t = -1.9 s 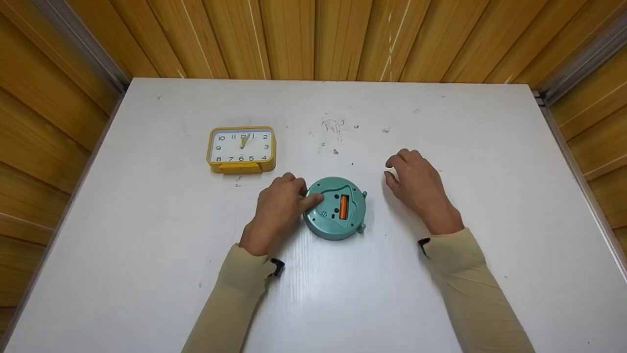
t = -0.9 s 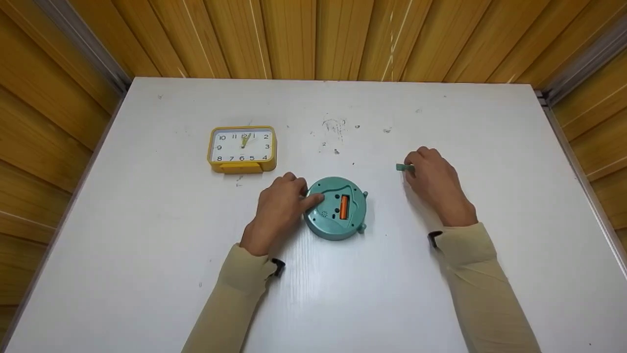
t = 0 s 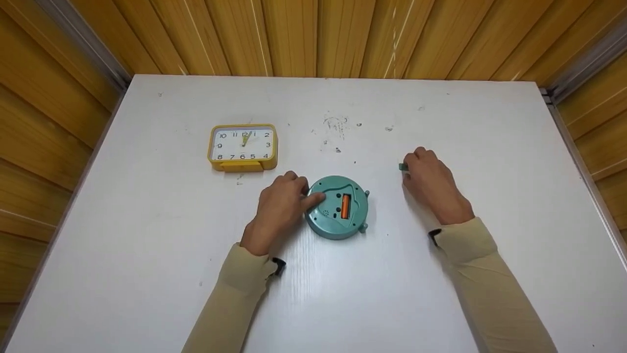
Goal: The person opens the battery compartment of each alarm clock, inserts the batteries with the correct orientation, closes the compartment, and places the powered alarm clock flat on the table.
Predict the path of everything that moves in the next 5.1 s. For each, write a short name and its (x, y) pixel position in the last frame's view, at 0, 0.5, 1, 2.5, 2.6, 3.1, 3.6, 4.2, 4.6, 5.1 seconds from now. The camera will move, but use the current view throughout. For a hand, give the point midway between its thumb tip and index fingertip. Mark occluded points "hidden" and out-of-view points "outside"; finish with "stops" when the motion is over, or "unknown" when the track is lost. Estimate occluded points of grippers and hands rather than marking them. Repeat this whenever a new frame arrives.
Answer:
small teal battery cover: (405, 167) (404, 170) (405, 173) (364, 186) (362, 188) (353, 200) (354, 205) (352, 211) (348, 208) (345, 208)
right hand: (416, 172) (415, 174) (416, 173) (372, 188) (370, 190) (364, 205) (363, 213) (362, 217) (359, 215) (356, 214)

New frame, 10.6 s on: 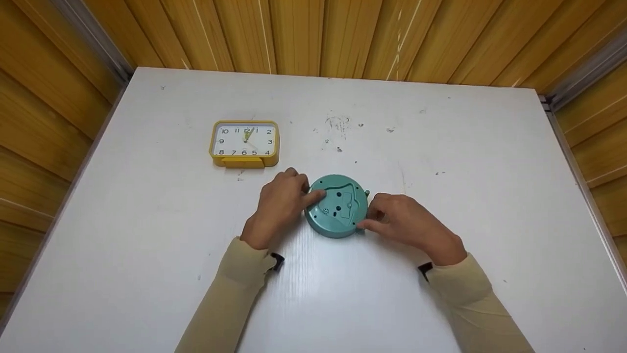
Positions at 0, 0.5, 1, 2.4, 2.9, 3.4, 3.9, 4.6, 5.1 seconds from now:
round teal alarm clock: (336, 205) (338, 201) (340, 200) (348, 191) (348, 186) (352, 184) stops
left hand: (320, 199) (320, 198) (313, 204) (327, 191) (327, 187) (331, 189) (331, 186) stops
right hand: (370, 228) (372, 226) (378, 219) (386, 204) (381, 194) (382, 193) (385, 189) (388, 181) (393, 182)

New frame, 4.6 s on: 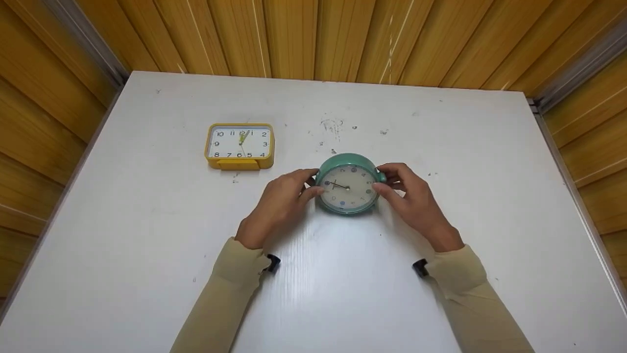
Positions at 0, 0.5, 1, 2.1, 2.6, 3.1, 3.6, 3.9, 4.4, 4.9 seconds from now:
round teal alarm clock: (348, 185) (349, 185) (350, 191) (348, 203) (346, 194) (349, 192) (351, 192) (354, 184) (354, 165) (355, 148)
left hand: (327, 186) (326, 185) (325, 189) (333, 203) (322, 198) (337, 217) (341, 219) (341, 210) (343, 187) (345, 171)
right hand: (381, 182) (386, 182) (388, 188) (387, 202) (384, 205) (385, 210) (383, 216) (382, 213) (381, 192) (381, 176)

